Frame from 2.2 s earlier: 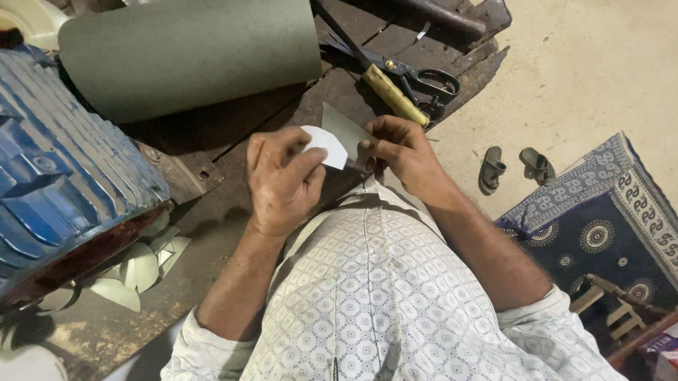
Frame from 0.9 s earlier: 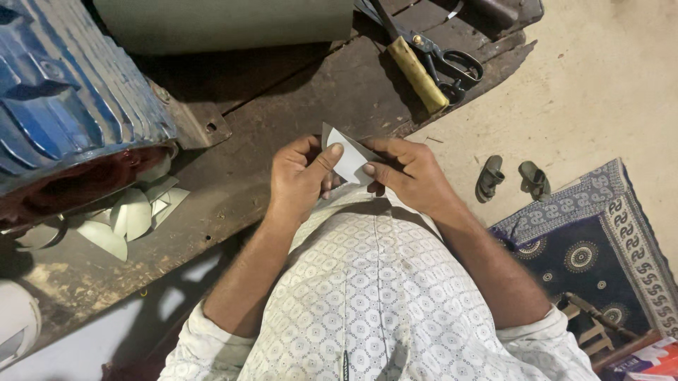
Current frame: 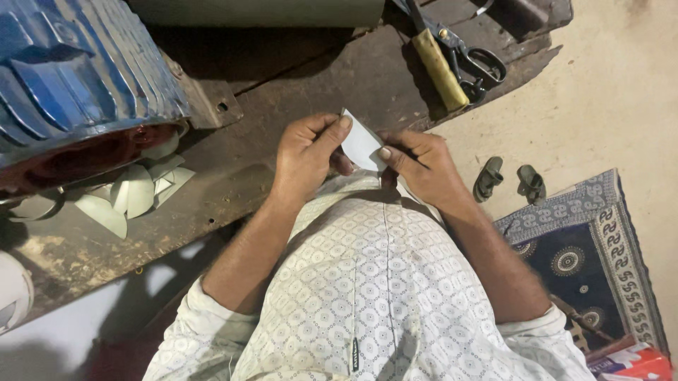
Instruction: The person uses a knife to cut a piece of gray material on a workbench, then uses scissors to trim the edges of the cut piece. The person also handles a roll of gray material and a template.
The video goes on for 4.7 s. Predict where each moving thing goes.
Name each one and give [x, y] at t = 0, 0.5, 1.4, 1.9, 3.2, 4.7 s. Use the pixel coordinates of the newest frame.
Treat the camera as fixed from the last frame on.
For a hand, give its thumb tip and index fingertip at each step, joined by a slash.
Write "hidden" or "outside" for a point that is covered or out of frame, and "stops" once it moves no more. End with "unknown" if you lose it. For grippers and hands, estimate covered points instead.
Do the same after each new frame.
white curved template: [361, 143] [362, 139] [362, 132] [356, 127] [369, 131] hidden
folded gray paper piece: [366, 143] [368, 138] [366, 130] [359, 132] [369, 140] [392, 152]
left hand: [346, 121]/[355, 131] [346, 115]/[356, 127] [342, 117]/[352, 125] [331, 114]/[341, 120] [340, 115]/[351, 127] [376, 161]/[381, 149]
right hand: [383, 152]/[373, 143] [383, 147]/[375, 142] [381, 145]/[376, 130] [379, 137]/[376, 121] [395, 138]/[393, 139] [416, 173]/[425, 127]

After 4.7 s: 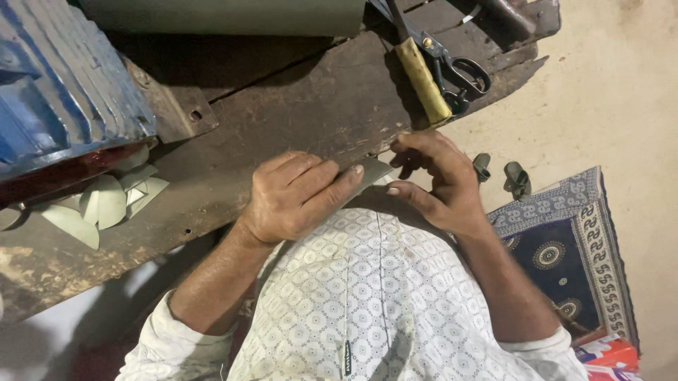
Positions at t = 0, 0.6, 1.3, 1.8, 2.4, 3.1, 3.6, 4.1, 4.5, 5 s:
white curved template: hidden [341, 151] [346, 137] [341, 97] [393, 65] [457, 79] [467, 89] [468, 101] [443, 95] [421, 62]
folded gray paper piece: [369, 174] [360, 156] [358, 130] [351, 84] [406, 52] [469, 72] [477, 82] [476, 99] [450, 97] [424, 61]
large black-handled scissors: [434, 49] [434, 49] [434, 49] [461, 60] [460, 119] [467, 130] [472, 135] [472, 143] [449, 139] [428, 139]
left hand: [354, 181]/[358, 171] [339, 153]/[350, 151] [344, 116]/[332, 133] [331, 71]/[328, 93] [386, 36]/[371, 63] [456, 51]/[432, 69] [473, 62]/[449, 80] [476, 75]/[453, 89] [447, 67]/[431, 81] [406, 34]/[409, 63]
right hand: [395, 190]/[404, 144] [385, 159]/[375, 146] [407, 98]/[409, 84] [451, 124]/[473, 94] [440, 192]/[429, 158] [449, 222]/[422, 180] [437, 223]/[432, 195] [430, 230]/[442, 204] [416, 216]/[432, 202] [414, 232]/[390, 181]

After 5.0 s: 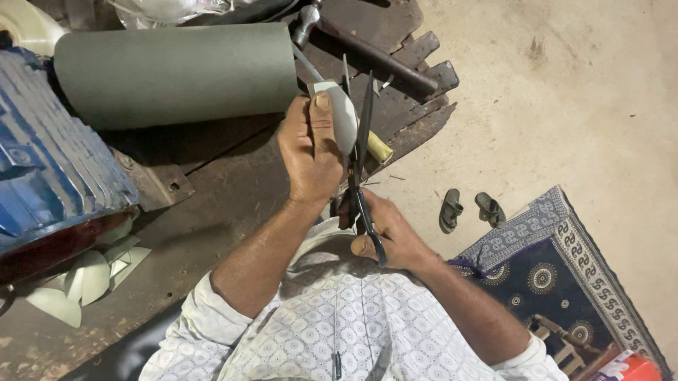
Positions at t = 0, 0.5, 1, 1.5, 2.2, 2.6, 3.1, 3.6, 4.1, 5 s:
white curved template: [341, 119] [331, 120] [325, 119] [323, 120] [321, 112] [319, 107] [320, 120] [302, 134] [266, 123] [250, 102]
folded gray paper piece: [343, 117] [332, 119] [325, 118] [323, 118] [322, 111] [321, 106] [323, 118] [308, 133] [295, 134] [288, 96]
large black-handled scissors: [356, 173] [347, 175] [339, 178] [337, 176] [339, 167] [345, 161] [390, 127] [395, 110] [347, 148] [332, 168]
left hand: [323, 101]/[335, 121] [311, 102]/[322, 116] [304, 101]/[315, 119] [302, 103]/[313, 119] [299, 93]/[310, 109] [299, 88]/[312, 108] [305, 90]/[335, 113] [266, 100]/[329, 114] [289, 130]/[299, 125] [284, 94]/[289, 100]
right hand: [360, 249]/[345, 216] [348, 250]/[337, 220] [345, 253]/[332, 220] [337, 250]/[331, 218] [339, 244]/[339, 226] [338, 233]/[346, 224] [367, 198]/[362, 173] [352, 179]/[365, 158] [342, 209]/[345, 196] [338, 239]/[343, 214]

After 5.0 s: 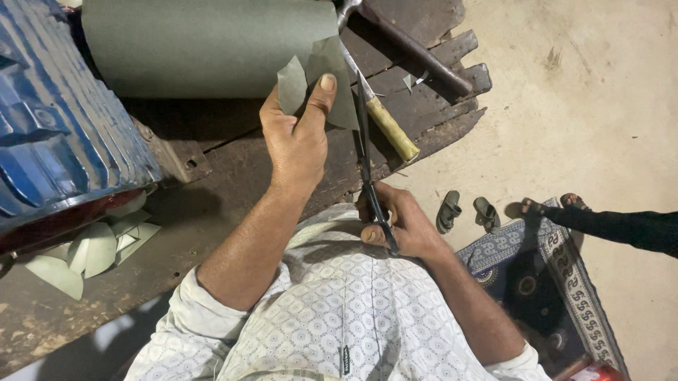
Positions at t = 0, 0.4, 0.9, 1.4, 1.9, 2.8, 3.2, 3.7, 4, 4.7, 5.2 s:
white curved template: [291, 86] [293, 85] [292, 82] [289, 78] [316, 97] [278, 143] [266, 158] [261, 141] [256, 141] [187, 209] [219, 207]
folded gray paper piece: [335, 85] [332, 83] [332, 80] [330, 78] [353, 104] [299, 178] [299, 178] [299, 178] [299, 178] [295, 182] [308, 180]
large black-handled scissors: [366, 164] [365, 164] [365, 165] [362, 161] [371, 162] [368, 153] [352, 156] [326, 135] [294, 143] stops
left hand: [328, 81]/[331, 88] [327, 82]/[331, 81] [326, 80]/[330, 80] [321, 72]/[325, 72] [349, 98]/[353, 99] [288, 173]/[271, 139] [280, 181]/[249, 132] [307, 178]/[272, 144] [273, 157]/[223, 120] [194, 213]/[181, 212] [201, 223]/[200, 220]
right hand: [367, 239]/[365, 210] [362, 236]/[368, 212] [359, 235]/[371, 214] [355, 228]/[370, 215] [358, 223]/[368, 208] [359, 206]/[392, 188] [378, 197]/[392, 166] [370, 160]/[364, 126] [311, 187]/[301, 152] [310, 183]/[281, 159] [313, 173]/[306, 157]

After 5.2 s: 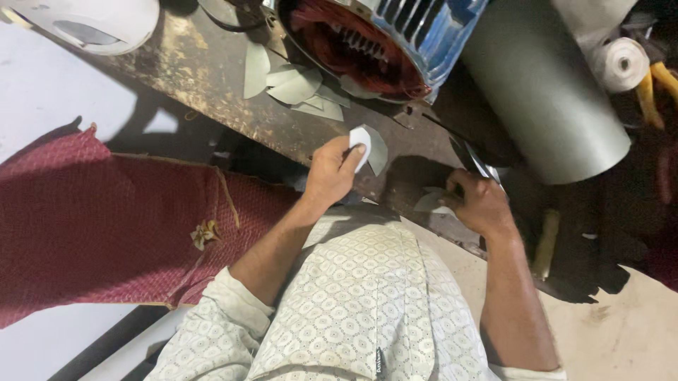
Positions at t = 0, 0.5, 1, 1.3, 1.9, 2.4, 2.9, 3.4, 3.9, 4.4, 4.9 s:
white curved template: [359, 147] [355, 148] [399, 157] stops
folded gray paper piece: [433, 201] [422, 185] [440, 185] stops
gray half-round paper piece: [255, 68] [255, 68] [255, 68] [257, 57] [247, 66] [233, 60] [221, 60] stops
curled gray half-round paper piece: [296, 85] [296, 85] [303, 82] [303, 86] [277, 77] [261, 63] stops
gray half-round paper piece: hidden hidden hidden hidden [292, 91] [292, 91] [280, 89] [254, 88] [240, 88] [230, 89] [230, 89]
left hand: [363, 147]/[360, 145] [355, 145]/[344, 147] [318, 123]/[304, 88] [308, 111]/[284, 84] [265, 93]/[224, 58] [246, 76]/[228, 64] [302, 136]/[289, 108] [308, 140]/[293, 106] [277, 124]/[261, 98] [311, 138]/[294, 96] [296, 130]/[275, 98]
right hand: [444, 202]/[453, 188] [438, 184]/[441, 179] [452, 191]/[457, 185] [452, 185]/[458, 181] stops

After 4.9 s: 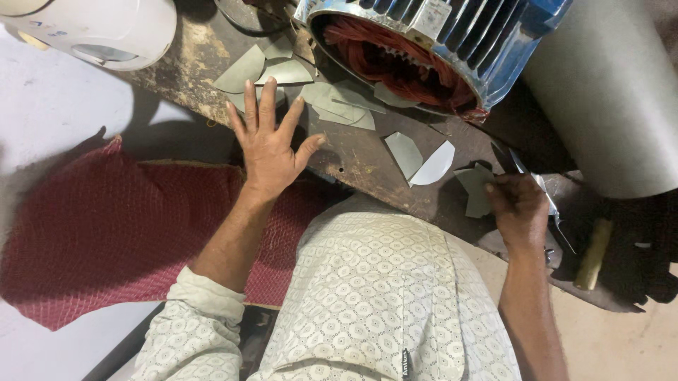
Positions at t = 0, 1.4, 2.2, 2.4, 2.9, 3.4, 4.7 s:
gray half-round paper piece: [338, 108] [330, 139] [313, 127] stops
gray half-round paper piece: [321, 95] [321, 95] [326, 99] [315, 97] [306, 96] stops
left hand: [323, 137]/[300, 103] [339, 159]/[332, 141] [342, 145]/[313, 93] [375, 158]/[354, 101] [375, 168]/[359, 113] [403, 193]/[399, 139] [455, 230]/[463, 201]

